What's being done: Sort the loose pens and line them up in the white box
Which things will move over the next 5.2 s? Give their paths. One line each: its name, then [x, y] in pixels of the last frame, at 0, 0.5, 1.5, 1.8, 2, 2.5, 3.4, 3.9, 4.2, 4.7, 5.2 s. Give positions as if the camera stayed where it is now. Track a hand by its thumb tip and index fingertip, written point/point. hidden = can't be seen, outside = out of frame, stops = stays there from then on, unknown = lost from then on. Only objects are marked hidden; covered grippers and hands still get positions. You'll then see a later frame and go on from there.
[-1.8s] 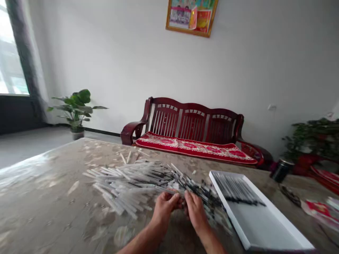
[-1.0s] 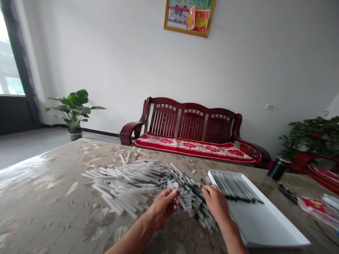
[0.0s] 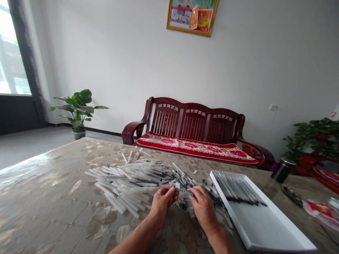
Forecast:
translucent pen with black tip: [189, 193] [185, 195] [225, 181] [237, 181] [232, 179] hidden hidden hidden hidden hidden hidden
translucent pen with black tip: [179, 169] [179, 169] [179, 169] [179, 169] [179, 169] [179, 169] [177, 167] [191, 186] [191, 187] [193, 188] [189, 197]
left hand: [176, 188]/[174, 187] [179, 189]/[176, 189] [185, 196]/[181, 194] [183, 194]/[179, 194] [183, 195]/[179, 194] [178, 191]/[175, 191] [175, 188]/[173, 187] [172, 183]/[172, 189] [175, 186]/[170, 188] [173, 184]/[169, 188] [170, 184]/[167, 188]
right hand: [191, 194]/[187, 191] [187, 197]/[184, 195] [231, 173]/[228, 175] [233, 177]/[234, 182] [230, 177]/[232, 183] [202, 173]/[200, 173] [184, 173]/[183, 173] [191, 191]/[190, 191] [194, 193]/[192, 191] [198, 191]/[194, 191] [192, 200]/[188, 200]

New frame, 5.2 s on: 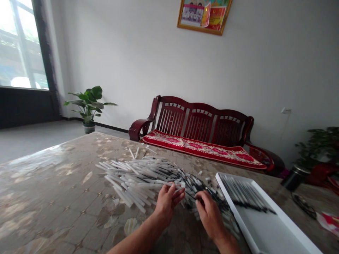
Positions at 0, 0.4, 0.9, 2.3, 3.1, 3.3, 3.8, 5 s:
translucent pen with black tip: [195, 197] [186, 191] [178, 191] [175, 188] [178, 191] [177, 191] [178, 191] [181, 192]
left hand: [177, 182]/[173, 186] [188, 192]/[182, 193] [188, 193]/[183, 194] [185, 190]/[181, 191] [188, 192]/[183, 192] [187, 192]/[183, 192] [189, 193]/[184, 194] [192, 196]/[187, 197]
right hand: [198, 200]/[194, 200] [196, 199]/[192, 192] [209, 189]/[205, 184] [208, 193]/[206, 191] [194, 194]/[193, 193] [193, 194]/[192, 193] [193, 193]/[192, 199] [195, 192]/[194, 206]

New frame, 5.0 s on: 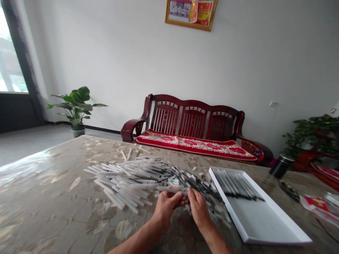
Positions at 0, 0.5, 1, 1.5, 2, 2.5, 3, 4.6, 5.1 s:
translucent pen with black tip: [173, 190] [179, 199] [185, 215] [185, 200] [187, 195] [186, 193] [185, 193] [239, 188] [229, 178]
left hand: [184, 193]/[180, 193] [184, 192]/[187, 214] [194, 208]/[188, 216] [175, 183]/[172, 185] [175, 184]/[171, 185] [177, 186]/[172, 186] [178, 187]/[174, 188] [182, 191]/[177, 190] [179, 189]/[174, 187]
right hand: [187, 188]/[187, 202] [195, 188]/[199, 206] [195, 188]/[197, 204] [192, 207]/[188, 206] [194, 200]/[187, 198] [192, 195]/[187, 194] [190, 196]/[185, 195] [234, 175]/[236, 178] [229, 175]/[232, 180]

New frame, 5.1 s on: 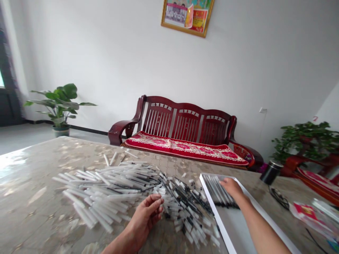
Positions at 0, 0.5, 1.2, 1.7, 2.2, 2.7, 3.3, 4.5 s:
translucent pen with black tip: hidden hidden hidden hidden hidden [160, 206] [157, 201] [138, 189]
left hand: [164, 200]/[159, 198] [164, 206]/[161, 205] [158, 207]/[160, 201] [159, 206]/[158, 202] [159, 208]/[161, 204] [163, 197]/[166, 206] [161, 196]/[157, 194] [141, 186]/[141, 187]
right hand: [221, 182]/[223, 188] [194, 188]/[191, 188] [169, 198]/[166, 195] [170, 204]/[168, 201] [174, 205]/[168, 202] [169, 206]/[166, 207] [184, 199]/[183, 200] [180, 201]/[178, 205]

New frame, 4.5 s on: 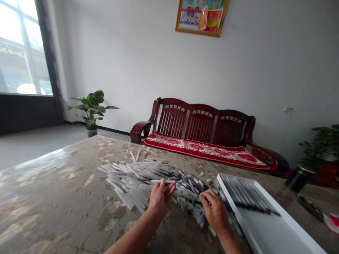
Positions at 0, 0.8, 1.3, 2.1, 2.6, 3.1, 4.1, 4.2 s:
translucent pen with black tip: [163, 182] [167, 183] [184, 197] [178, 189] [180, 194] [184, 197] [186, 199] [186, 199]
left hand: [165, 180]/[165, 181] [168, 178]/[166, 181] [187, 190]/[185, 193] [180, 186]/[178, 187] [182, 187]/[179, 189] [184, 188]/[180, 191] [186, 192]/[183, 195] [186, 192]/[183, 195]
right hand: [201, 196]/[199, 199] [202, 196]/[200, 200] [191, 206]/[196, 211] [193, 209]/[188, 215] [194, 209]/[186, 206] [196, 202]/[195, 196] [196, 202]/[198, 199] [196, 202]/[198, 199]

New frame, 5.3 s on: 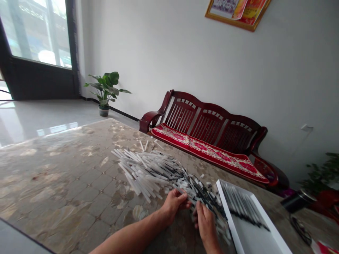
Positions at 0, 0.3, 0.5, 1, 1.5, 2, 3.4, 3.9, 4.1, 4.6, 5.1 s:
translucent pen with black tip: [188, 200] [188, 201] [188, 200] [189, 201] [189, 198] [188, 199] [202, 195] [249, 206] [248, 206] [247, 207] [252, 207]
right hand: [198, 202]/[193, 213] [198, 201]/[194, 212] [196, 203]/[193, 210] [197, 203]/[194, 213] [194, 201]/[192, 209] [194, 202]/[191, 206] [209, 206]/[205, 205] [254, 212]/[250, 214] [253, 214]/[250, 215] [252, 213]/[248, 213] [254, 212]/[250, 208]

